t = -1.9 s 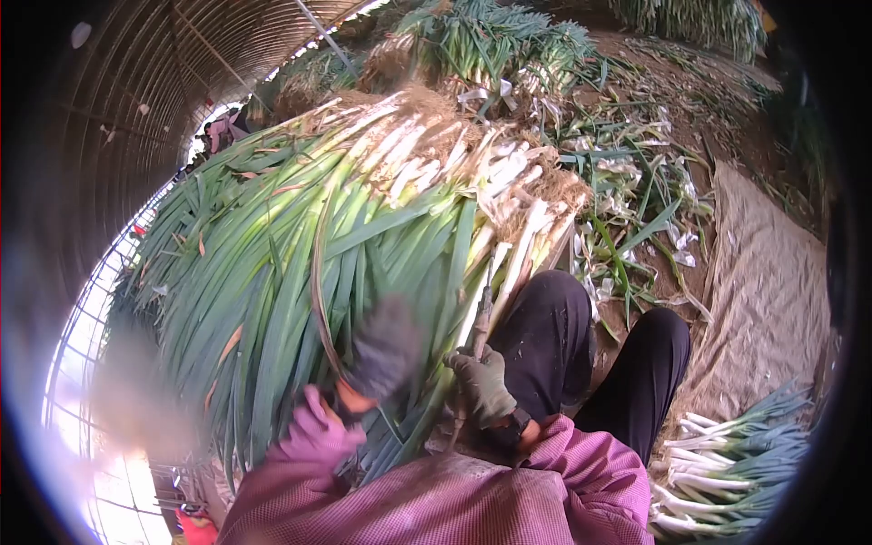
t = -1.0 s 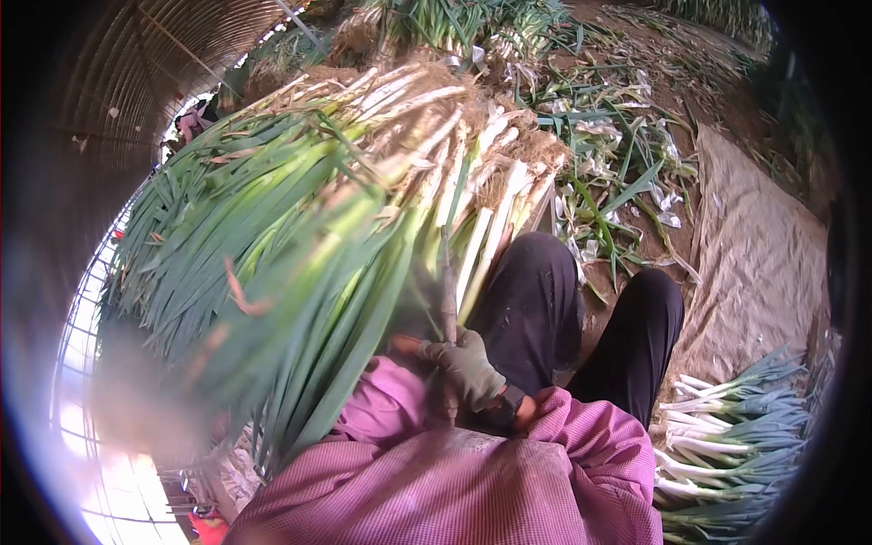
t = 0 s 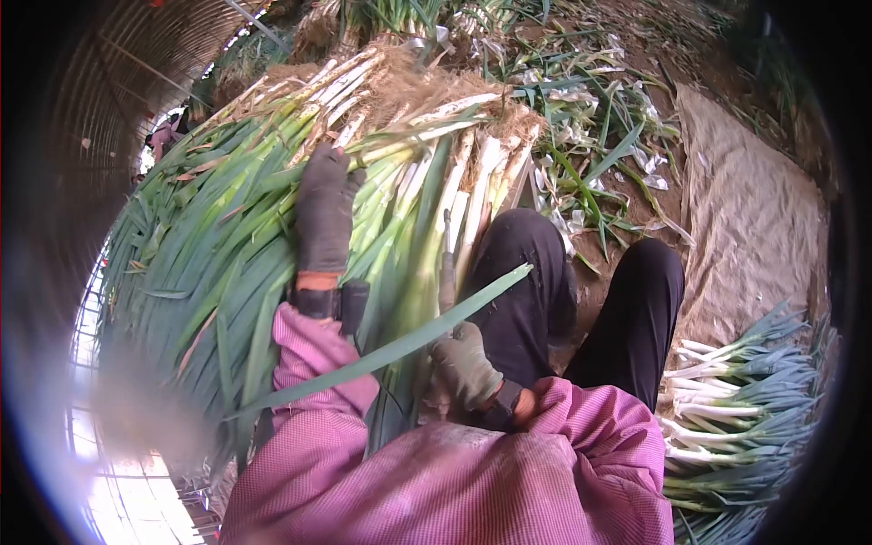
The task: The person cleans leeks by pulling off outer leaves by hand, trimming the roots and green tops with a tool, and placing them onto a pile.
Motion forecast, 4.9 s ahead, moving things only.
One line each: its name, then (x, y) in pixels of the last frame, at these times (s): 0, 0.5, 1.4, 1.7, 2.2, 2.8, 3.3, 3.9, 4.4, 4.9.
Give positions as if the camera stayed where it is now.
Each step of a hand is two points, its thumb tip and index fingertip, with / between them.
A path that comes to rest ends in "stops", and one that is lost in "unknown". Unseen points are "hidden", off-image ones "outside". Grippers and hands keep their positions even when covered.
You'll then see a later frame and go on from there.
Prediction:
metal air nozzle tool with hose: (447, 289) (453, 287) (444, 302) (442, 319) (459, 342) (445, 345) (448, 323) (464, 219) (456, 228) (471, 205)
bunch of unpeeled leeks: (311, 184) (287, 189) (270, 207) stops
long white-stemmed leek: hidden hidden (424, 245) (418, 264) (429, 262) (425, 255) (423, 254) (438, 225) stops
left hand: (324, 171)/(332, 142) (340, 186)/(308, 151) (421, 264)/(421, 250) (418, 317)/(420, 314) (426, 305)/(416, 291) (428, 285)/(414, 284) (433, 286)/(414, 277) (426, 302)/(421, 280) (425, 295)/(416, 292) (425, 297)/(414, 288)
right hand: (422, 339)/(422, 334) (424, 328)/(424, 322) (424, 340)/(423, 334) (424, 360)/(427, 360) (441, 387)/(444, 393) (434, 396)/(434, 390) (428, 370)/(430, 366) (435, 247)/(435, 252) (433, 261)/(434, 257) (446, 237)/(446, 241)

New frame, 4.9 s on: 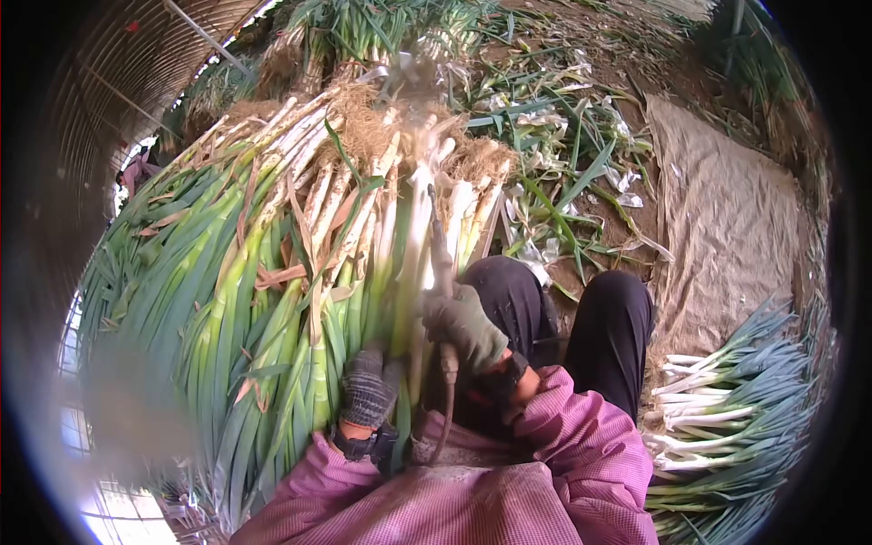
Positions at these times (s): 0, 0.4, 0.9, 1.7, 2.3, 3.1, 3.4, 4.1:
metal air nozzle tool with hose: (441, 266) (451, 240) (455, 242) (466, 267) (393, 370) (423, 350) (432, 302) (431, 262)
long white-stemmed leek: (406, 286) (416, 281) (415, 282) (411, 295) (429, 318) (429, 318) hidden hidden
long white-stemmed leek: hidden hidden hidden hidden (378, 317) (404, 313) (400, 303) (413, 273)
left hand: (400, 358)/(388, 348) (408, 361)/(393, 354) (408, 361)/(394, 351) (405, 365)/(392, 359) (389, 370)/(375, 346) (392, 367)/(390, 360) (400, 368)/(401, 355) (400, 351)/(400, 336)
right hand: (417, 303)/(418, 305) (428, 273)/(433, 277) (432, 272)/(434, 276) (445, 301)/(444, 307) (378, 408)/(380, 402) (403, 401)/(409, 395) (402, 349)/(402, 345) (403, 289)/(406, 294)

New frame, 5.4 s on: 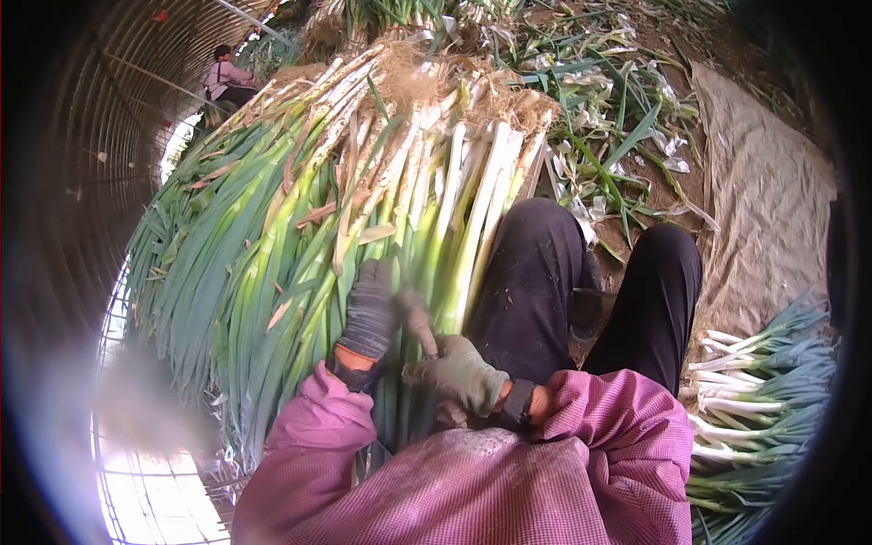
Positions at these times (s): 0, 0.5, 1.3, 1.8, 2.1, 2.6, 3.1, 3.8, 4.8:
metal air nozzle tool with hose: (418, 322) (440, 293) (458, 269) (465, 221) (472, 200) (471, 212) (467, 301) (404, 349) (417, 300)
thick green-topped leek: (405, 245) (421, 245) (426, 241) (431, 234) (434, 226) (420, 225) (437, 239) hidden hidden
slender leek: hidden hidden hidden hidden hidden hidden hidden (351, 261) (379, 216)
left hand: (400, 290)/(387, 262) (411, 301)/(409, 281) (427, 300)/(425, 277) (423, 318)/(417, 285) (420, 330)/(409, 298) (399, 332)/(416, 300) (425, 291)/(420, 274) (349, 287)/(341, 265) (383, 211)/(367, 184)
right hand: (410, 365)/(423, 367) (418, 345)/(428, 338) (436, 309)/(446, 314) (443, 251)/(449, 260) (448, 226)/(451, 239) (448, 243)/(451, 253) (444, 344)/(451, 336) (406, 400)/(419, 399) (403, 352)/(418, 346)

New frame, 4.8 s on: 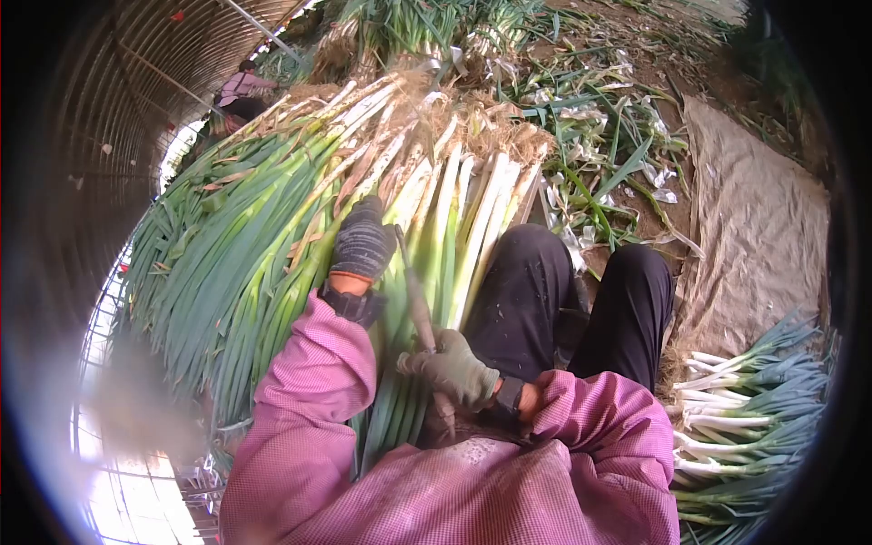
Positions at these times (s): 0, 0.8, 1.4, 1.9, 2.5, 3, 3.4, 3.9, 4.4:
metal air nozzle tool with hose: (418, 308) (430, 292) (388, 296) (357, 308) (353, 327) (397, 289) (383, 294) (390, 296) (349, 338)
slender leek: (386, 232) (373, 286) (350, 306) (333, 340) (307, 344) (265, 248) (297, 225) (308, 256) (300, 252)
thin curved leek: hidden hidden hidden hidden hidden (339, 242) (339, 242) (335, 253) (324, 251)
left hand: (391, 226)/(378, 201) (364, 373)/(356, 350) (347, 384)/(362, 381) (325, 401)/(350, 398) (308, 398)/(329, 391) (266, 293)/(257, 270) (294, 265)/(279, 245) (317, 297)/(317, 290) (310, 288)/(309, 274)
right hand: (403, 354)/(417, 351) (409, 332)/(415, 328) (381, 350)/(384, 343) (364, 355)/(367, 354) (360, 377)/(367, 376) (384, 337)/(386, 330) (375, 347)/(384, 346) (372, 350)/(380, 347) (337, 388)/(348, 385)

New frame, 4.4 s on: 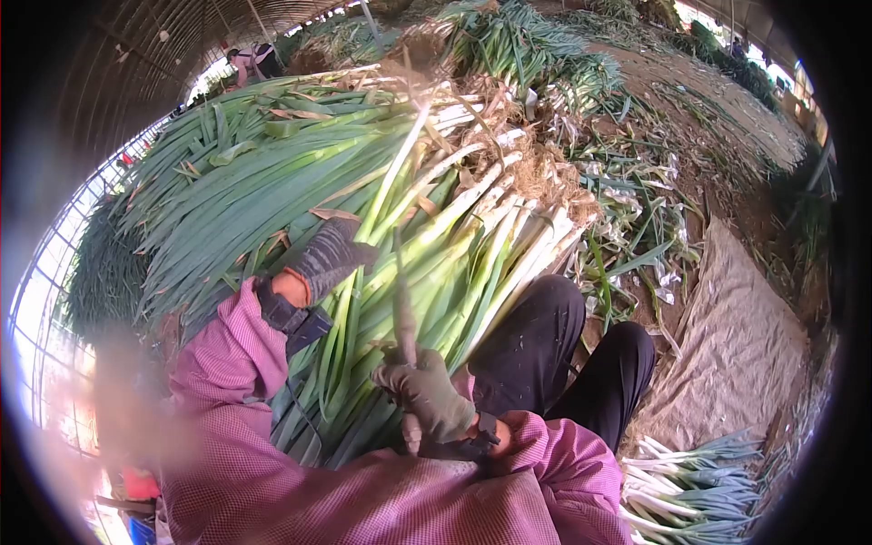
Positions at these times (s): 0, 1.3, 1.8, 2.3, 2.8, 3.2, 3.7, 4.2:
metal air nozzle tool with hose: (405, 320) (450, 216) (461, 248) (537, 282) (537, 282) hidden hidden hidden
slender leek: (372, 218) (358, 260) (335, 290) (385, 317) (405, 344) (262, 347) (193, 442) (146, 426)
thin curved leek: (386, 226) (382, 266) (373, 294) (428, 341) (457, 373) (318, 367) (202, 443) (148, 422)
left hand: (372, 257)/(372, 243) (352, 328)/(344, 326) (323, 376)/(332, 374) (358, 415)/(348, 404) (342, 438)/(341, 422) (233, 425)/(226, 404) (213, 471)/(214, 471) (151, 449)/(146, 445)
right hand: (379, 366)/(383, 366) (422, 226)/(421, 238) (435, 265)/(436, 276) (571, 241)/(564, 233) (545, 217)/(569, 151) (483, 215)/(493, 157) (478, 284)/(483, 247) (457, 284)/(460, 259)

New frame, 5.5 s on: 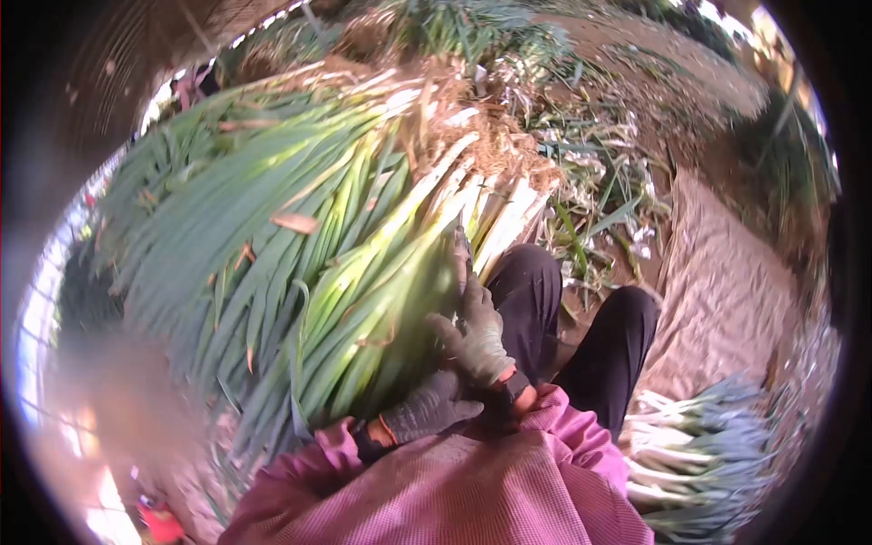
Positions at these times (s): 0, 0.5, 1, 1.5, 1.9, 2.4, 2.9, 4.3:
metal air nozzle tool with hose: (463, 266) (507, 291) (457, 316) (463, 277) (473, 271) (459, 284) (469, 283) (463, 309)
thick pale-stemmed leek: (388, 232) (388, 232) (392, 239) (395, 243) (403, 241) (430, 220) (422, 230) (402, 237)
left hand: (481, 401)/(482, 379) (450, 350)/(451, 333) (399, 278)/(386, 257) (388, 329)/(374, 300) (391, 343)/(376, 319) (430, 223)/(429, 214) (411, 255)/(403, 234) (410, 301)/(407, 272)
right hand: (434, 319)/(471, 274) (466, 322)/(465, 312) (428, 362)/(436, 349) (429, 313)/(437, 303) (440, 300)/(446, 288) (429, 327)/(436, 304) (431, 322)/(438, 309) (428, 341)/(437, 329)

